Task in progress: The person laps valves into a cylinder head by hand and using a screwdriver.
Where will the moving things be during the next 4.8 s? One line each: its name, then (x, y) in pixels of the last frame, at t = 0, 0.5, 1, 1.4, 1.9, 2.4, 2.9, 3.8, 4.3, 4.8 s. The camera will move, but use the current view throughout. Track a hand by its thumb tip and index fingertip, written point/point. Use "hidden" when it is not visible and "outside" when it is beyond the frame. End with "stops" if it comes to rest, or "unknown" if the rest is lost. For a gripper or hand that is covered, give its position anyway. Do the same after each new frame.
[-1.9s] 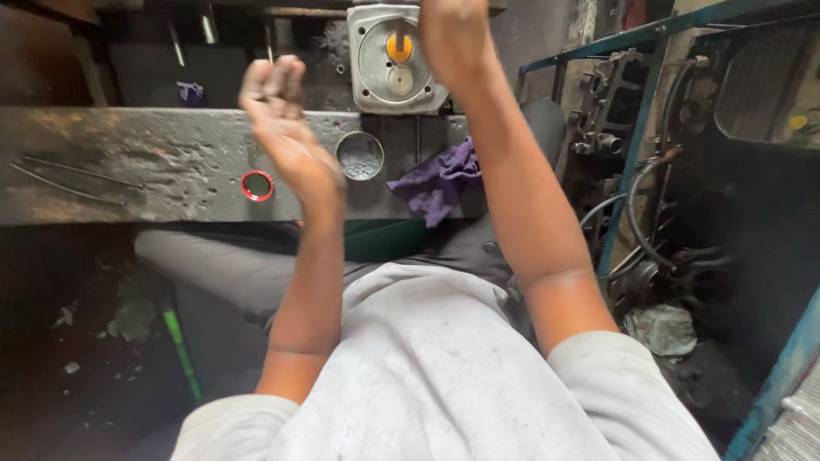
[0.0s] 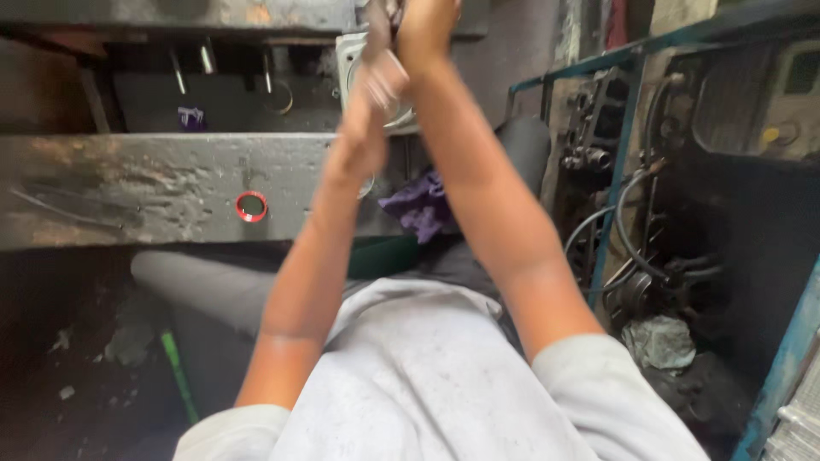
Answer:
valve lapping stick with orange suction cup and attached valve: (395, 18) (390, 45) (398, 52) (417, 58) (409, 53) (407, 51) (404, 50) (394, 47) (398, 58) (399, 56)
left hand: (389, 67)/(378, 40) (424, 81)/(402, 10) (430, 73)/outside (453, 110)/(427, 14) (431, 137)/(413, 40) (262, 28)/(274, 27) (267, 36)/(278, 39) (259, 33)/(272, 40) (314, 146)/(304, 124) (380, 216)/(360, 173)

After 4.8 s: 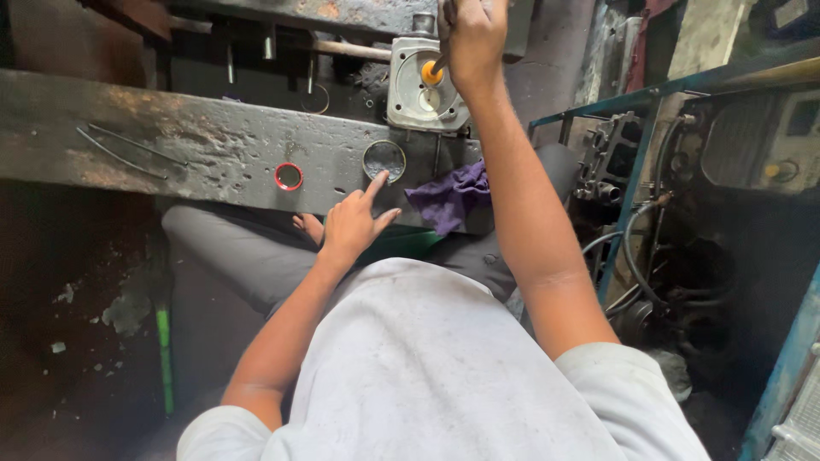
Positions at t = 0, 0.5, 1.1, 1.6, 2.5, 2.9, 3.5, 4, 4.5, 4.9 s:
left hand: (397, 214)/(384, 172) (396, 215)/(383, 173) (395, 214)/(383, 174) (384, 163)/(372, 115) (401, 110)/(412, 69) (401, 112)/(415, 68) (401, 106)/(415, 63) (399, 104)/(418, 56) (421, 124)/(425, 96) (472, 207)/(476, 173)
right hand: outside/(459, 19) (454, 23)/(450, 17) (456, 16)/(455, 31) (432, 42)/(428, 36) (438, 41)/(448, 33) (451, 23)/(446, 13) (448, 19)/(443, 14) (430, 27)/(445, 20) (427, 31)/(447, 21) (435, 32)/(449, 24)

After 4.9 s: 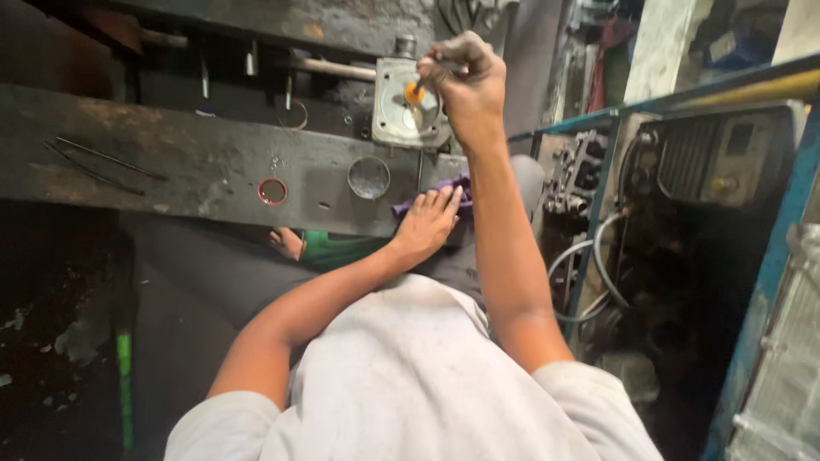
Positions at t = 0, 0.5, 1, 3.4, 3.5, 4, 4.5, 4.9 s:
valve lapping stick with orange suction cup and attached valve: (420, 83) (417, 91) hidden (424, 84) (445, 86) (428, 80) (410, 75) (435, 76)
left hand: (455, 219)/(458, 187) (458, 207)/(451, 194) (428, 40)/(436, 1) (401, 82)/(401, 52) (432, 70)/(434, 44) (417, 51)/(420, 51) (432, 191)/(416, 142) (398, 213)/(395, 193)
right hand: (421, 56)/(434, 49) (444, 6)/(437, 56) (429, 29)/(416, 60) (446, 36)/(439, 51) (441, 40)/(435, 54) (395, 78)/(396, 86) (436, 30)/(434, 39) (435, 61)/(437, 50)

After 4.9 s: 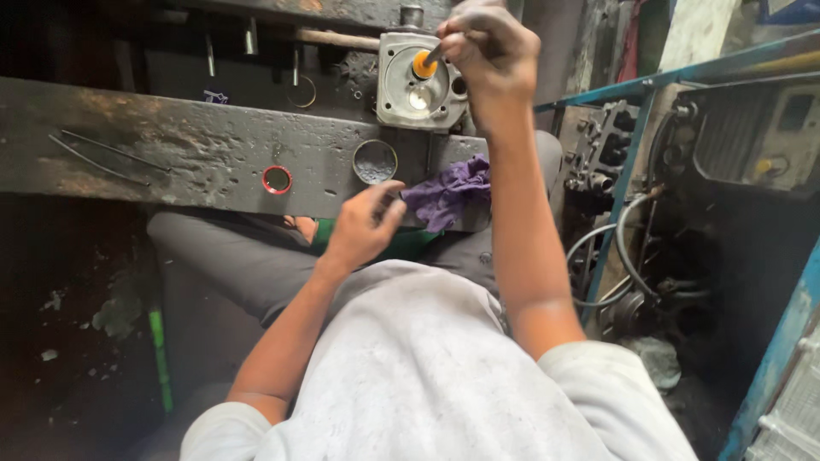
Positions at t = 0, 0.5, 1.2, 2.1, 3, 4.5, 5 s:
valve lapping stick with orange suction cup and attached valve: (433, 56) (423, 50) (422, 57) (424, 54) (344, 105) (477, 45) (463, 42)
left hand: (400, 203)/(398, 181) (173, 214)/(179, 202) (187, 183)/(176, 171) (344, 53)/(341, 46) (84, 181)/(97, 155) (167, 177)/(185, 159) (247, 174)/(256, 160)
right hand: (432, 39)/(434, 27) (417, 37)/(440, 26) (405, 44)/(444, 34) (416, 45)/(443, 41) (330, 111)/(332, 108) (469, 41)/(476, 37) (454, 36)/(461, 41)

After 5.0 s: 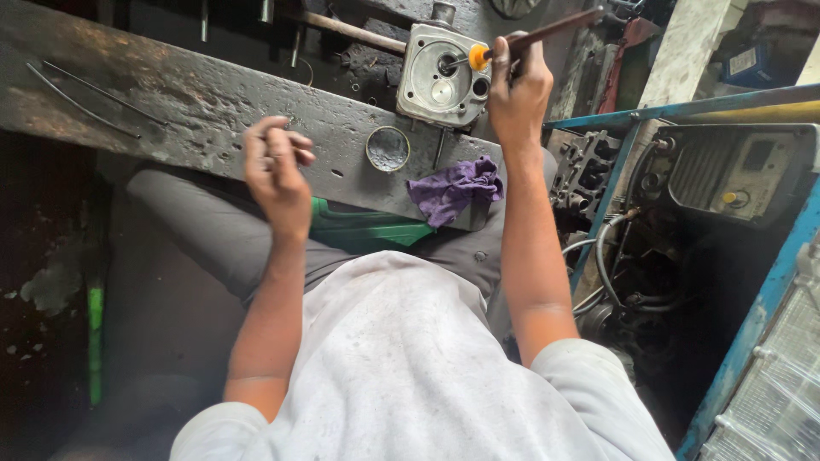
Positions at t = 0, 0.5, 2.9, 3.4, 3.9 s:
valve lapping stick with orange suction cup and attached valve: (505, 47) (461, 56) hidden hidden (446, 54)
left hand: (278, 134)/(289, 123) (466, 209)/(466, 166) (445, 20)/(453, 11) (428, 22)/(445, 13) (334, 48)/(351, 24)
right hand: (499, 40)/(502, 47) (473, 57)/(492, 12) (445, 56)/(436, 51) (435, 58)/(428, 59) (482, 27)/(477, 37)

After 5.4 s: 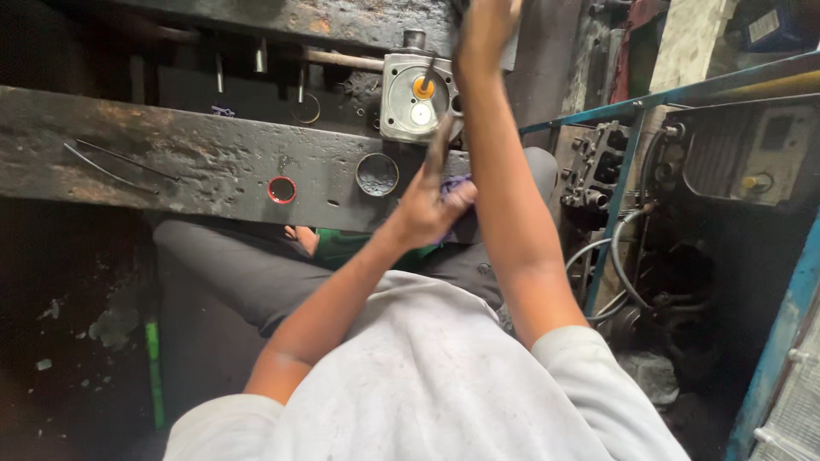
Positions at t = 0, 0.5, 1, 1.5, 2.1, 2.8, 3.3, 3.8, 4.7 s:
left hand: (467, 189)/(445, 124) (463, 209)/(464, 200) (463, 207)/(464, 199) (465, 205)/(466, 196) (465, 204)/(465, 196) (466, 206)/(466, 199) (465, 209)/(465, 201) (454, 202)/(459, 192) (431, 80)/(432, 20)
right hand: outside (434, 63)/(431, 56) (428, 64)/(440, 55) (424, 69)/(441, 65) (439, 42)/(432, 41) (438, 54)/(437, 49) (407, 71)/(447, 65) outside/(454, 44) outside

